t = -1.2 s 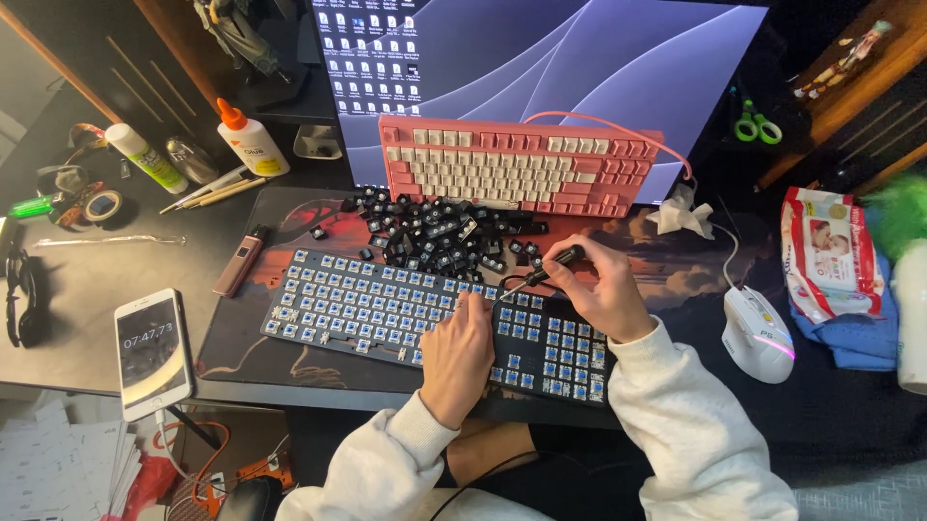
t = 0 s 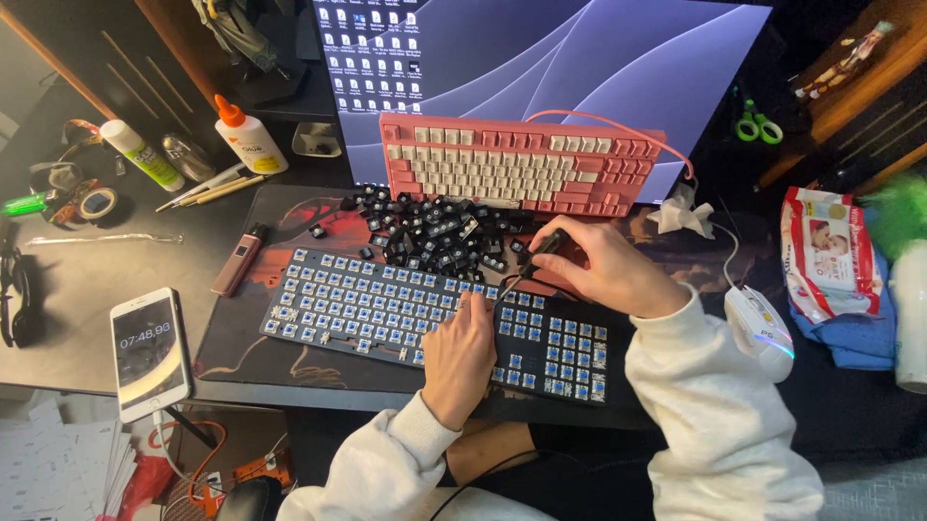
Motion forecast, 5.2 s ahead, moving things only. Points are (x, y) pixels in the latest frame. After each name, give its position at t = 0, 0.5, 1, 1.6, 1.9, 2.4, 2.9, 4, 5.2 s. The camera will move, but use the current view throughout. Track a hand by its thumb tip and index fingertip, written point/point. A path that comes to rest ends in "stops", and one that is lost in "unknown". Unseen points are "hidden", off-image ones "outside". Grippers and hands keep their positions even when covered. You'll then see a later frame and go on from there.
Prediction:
black-handled screwdriver: (533, 260) (520, 275) (511, 279) (507, 278) (500, 283) (510, 282) (508, 284) (514, 275) (634, 319)
left hand: (482, 320)/(485, 316) (480, 329)/(486, 317) (479, 330)/(485, 319) (477, 333)/(484, 318) (479, 331)/(483, 317) (481, 329)/(484, 316) (482, 327)/(485, 314) (481, 327)/(486, 316) (255, 283)/(248, 285)
right hand: (537, 259)/(535, 248) (525, 252)/(517, 259) (530, 260)/(539, 252) (522, 268)/(520, 269) (523, 250)/(512, 253) (540, 267)/(525, 255) (525, 275)/(530, 258) (530, 261)/(538, 250) (634, 332)/(631, 310)

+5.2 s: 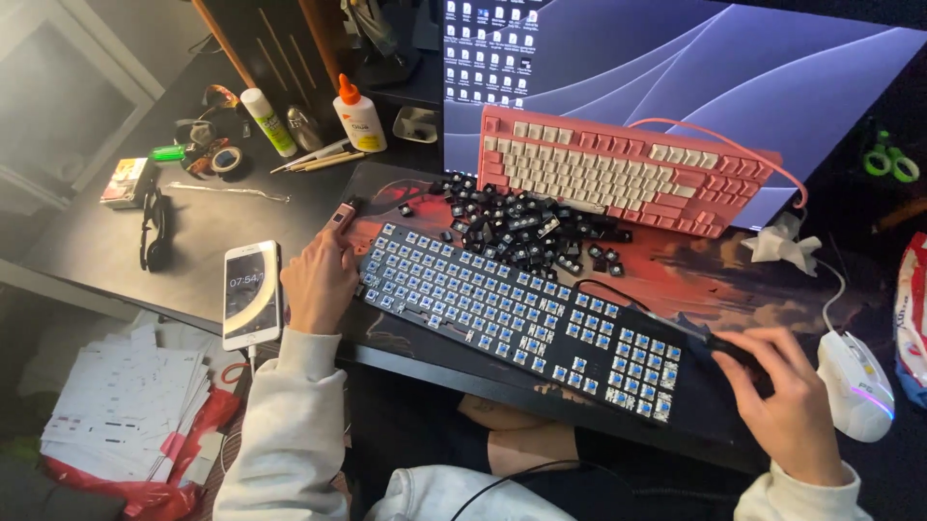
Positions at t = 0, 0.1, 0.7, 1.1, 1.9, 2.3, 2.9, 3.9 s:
black-handled screwdriver: (720, 344) (718, 352) (720, 340) (710, 355) (704, 357) (702, 359) (699, 360) (706, 374)
left hand: (348, 249)/(341, 249) (350, 250)/(342, 249) (524, 326)/(516, 320) (521, 379)/(521, 373) (529, 440)/(532, 438) (541, 436)/(538, 444) (568, 438)/(564, 427) (582, 415)/(576, 403)
right hand: (718, 358)/(718, 334) (722, 368)/(721, 345) (722, 356)/(721, 335) (707, 368)/(704, 345) (705, 372)/(700, 350) (704, 373)/(697, 349) (699, 372)/(695, 346) (700, 384)/(708, 369)

